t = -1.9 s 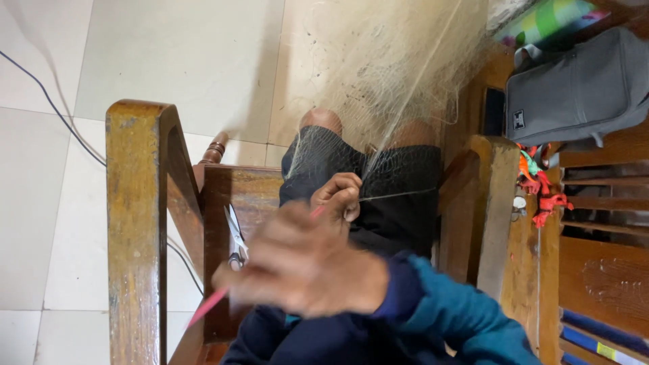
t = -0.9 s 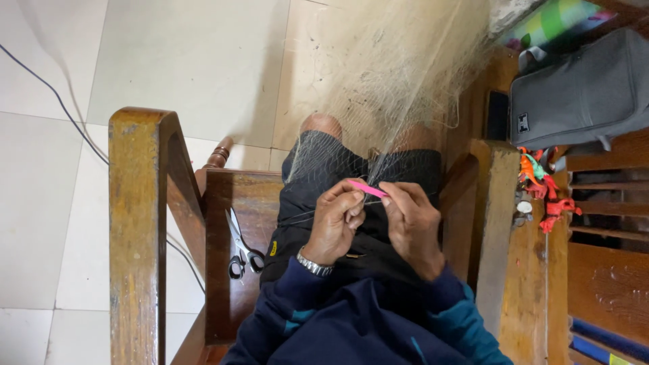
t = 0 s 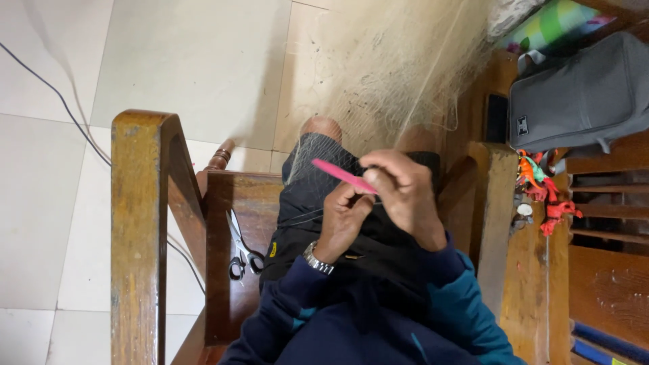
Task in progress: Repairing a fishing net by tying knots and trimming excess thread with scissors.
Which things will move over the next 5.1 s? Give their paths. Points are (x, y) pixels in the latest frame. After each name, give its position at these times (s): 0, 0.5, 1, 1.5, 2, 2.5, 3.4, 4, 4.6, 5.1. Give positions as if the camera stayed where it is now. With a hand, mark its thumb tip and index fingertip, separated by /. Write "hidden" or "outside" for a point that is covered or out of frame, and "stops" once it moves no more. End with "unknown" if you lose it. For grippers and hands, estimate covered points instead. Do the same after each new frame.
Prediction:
pink netting needle: (350, 178) (401, 154) (506, 171) (414, 337) (380, 242) (389, 191) (279, 276) (259, 299) (261, 292) (253, 295)
left hand: (373, 196)/(374, 196) (374, 195)/(374, 198) (367, 197)/(367, 202) (366, 196)/(366, 198) (357, 189)/(361, 189) (351, 193)/(353, 195) (355, 197)/(357, 190) (354, 194)/(359, 183) (354, 194)/(359, 192) (354, 196)/(357, 195)
right hand: (368, 170)/(361, 160) (390, 162)/(388, 165) (482, 182)/(470, 174) (411, 323)/(394, 325) (390, 247)/(382, 257) (402, 196)/(396, 189) (302, 256)/(288, 259) (270, 285)/(267, 283) (265, 282)/(268, 275) (260, 282)/(262, 276)

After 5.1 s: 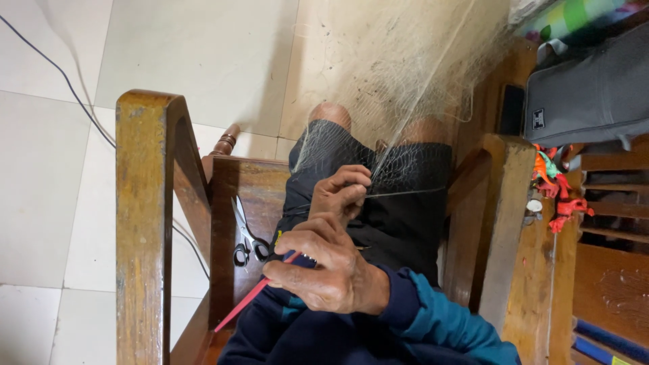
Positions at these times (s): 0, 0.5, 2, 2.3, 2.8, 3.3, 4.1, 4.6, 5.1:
pink netting needle: (261, 286) (250, 285) (199, 293) (199, 290) (195, 294) (175, 272) (381, 179) (385, 181) (357, 171)
translucent fishing net: (404, 84) (400, 82) (397, 84) (399, 85) (397, 82) (398, 79) (389, 79) (392, 77) (396, 76)
right hand: (267, 273)/(269, 267) (255, 275)/(258, 269) (213, 282)/(214, 279) (217, 271)/(216, 277) (209, 282)/(209, 283) (198, 265)/(195, 259) (394, 176)/(387, 171) (397, 180)/(393, 174) (375, 175)/(370, 166)

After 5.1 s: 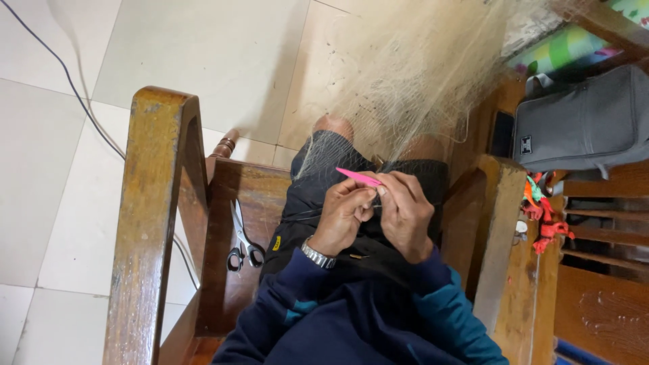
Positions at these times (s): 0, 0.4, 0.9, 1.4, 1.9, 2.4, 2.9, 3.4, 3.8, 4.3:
pink netting needle: (365, 179) (372, 169) (271, 349) (193, 242) (387, 128) (390, 191) (374, 179) (408, 238) (274, 328) (360, 212)
translucent fishing net: (406, 93) (410, 92) (416, 91) (420, 92) (409, 85) (413, 90) (418, 91) (423, 88) (425, 91) (418, 92)
left hand: (375, 192)/(377, 184) (378, 189)/(377, 190) (370, 194)/(367, 204) (371, 192)/(372, 197) (363, 192)/(371, 180) (365, 191)/(369, 184) (376, 201)/(379, 188) (379, 192)/(377, 195) (366, 197)/(365, 199) (354, 188)/(356, 195)
right hand: (383, 184)/(379, 175) (378, 167)/(377, 166) (288, 337)/(277, 335) (226, 238)/(212, 234) (397, 137)/(390, 130) (400, 192)/(397, 187) (378, 182)/(378, 166) (409, 227)/(393, 246) (293, 331)/(280, 320) (381, 219)/(357, 217)

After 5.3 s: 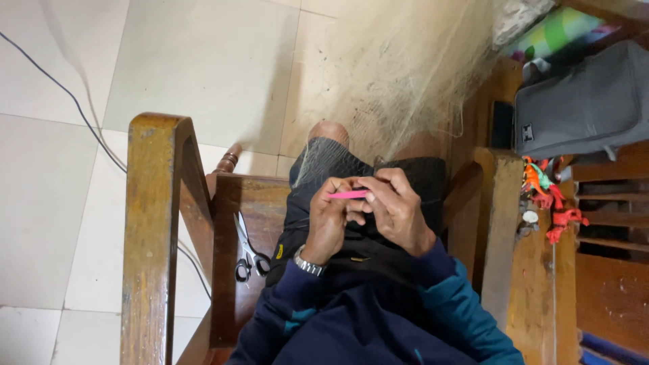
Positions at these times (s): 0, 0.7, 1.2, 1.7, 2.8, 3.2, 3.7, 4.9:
pink netting needle: (353, 195) (330, 236) (288, 305) (511, 192) (565, 196) (562, 201) (583, 219) (586, 188)
translucent fishing net: (400, 91) (400, 87) (407, 89) (397, 86) (376, 101) (371, 100) (392, 99) (396, 103)
left hand: (346, 186)/(348, 192) (348, 186)/(350, 198) (349, 185)/(355, 189) (351, 188)/(354, 181) (412, 254)/(426, 233) (407, 236)/(409, 236) (406, 211)/(398, 204) (401, 217)/(395, 204)
right hand: (367, 191)/(359, 179) (343, 228)/(337, 230) (309, 285)/(297, 283) (469, 204)/(467, 184) (542, 197)/(539, 191) (540, 207)/(534, 198) (553, 224)/(549, 211) (554, 188)/(541, 185)

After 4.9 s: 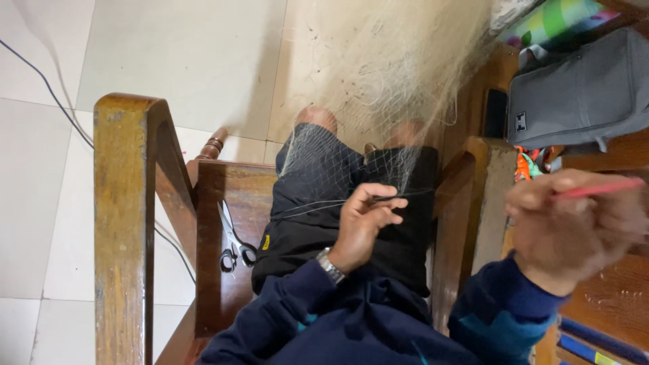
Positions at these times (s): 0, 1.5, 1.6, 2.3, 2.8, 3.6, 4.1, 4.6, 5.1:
pink netting needle: (596, 189) (395, 187) (396, 188) (393, 188) (395, 190) (393, 188) (375, 189) (373, 191) (357, 202)
translucent fishing net: (393, 89) (390, 87) (390, 86) (398, 90) (394, 89) (392, 87) (378, 88) (373, 85) (378, 86)
left hand: (395, 211)/(390, 197) (331, 172)/(336, 170) (329, 170)/(335, 169) (345, 179)/(343, 165) (348, 194)/(342, 169) (345, 186)/(336, 178) (343, 196)/(333, 188) stops
right hand: (561, 187)/(547, 184) (396, 180)/(391, 180) (396, 183)/(392, 183) (393, 181)/(388, 182) (393, 185)/(389, 185) (392, 180)/(388, 182) (381, 188)/(381, 188) (380, 187)/(386, 193) (366, 196)/(362, 195)

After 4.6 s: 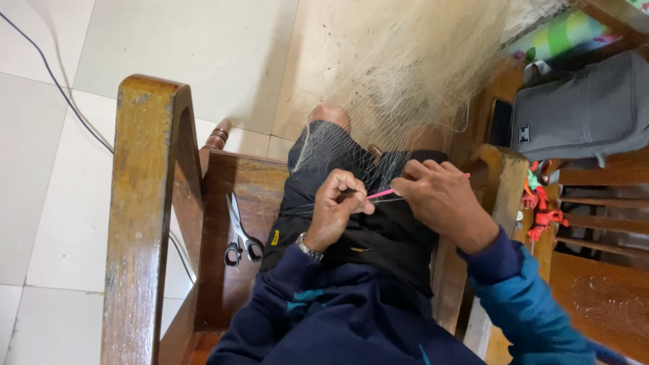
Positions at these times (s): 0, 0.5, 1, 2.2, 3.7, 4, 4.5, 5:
pink netting needle: (393, 191) (377, 201) (399, 188) (368, 174) (203, 225) (340, 149) (239, 287) (416, 155)
translucent fishing net: (401, 86) (406, 87) (403, 87) (408, 83) (423, 85) (416, 77) (427, 83) (419, 80)
left hand: (363, 194)/(355, 186) (366, 194)/(357, 185) (364, 194)/(354, 186) (364, 194)/(354, 188) (368, 190)/(368, 188) (370, 186)/(369, 192) (363, 179)/(361, 182) (367, 186)/(368, 183)
right hand: (401, 187)/(406, 194) (387, 195)/(383, 194) (407, 181)/(410, 189) (371, 175)/(368, 176) (228, 232)/(223, 228) (354, 181)/(338, 170) (286, 261)/(259, 271) (428, 156)/(425, 150)

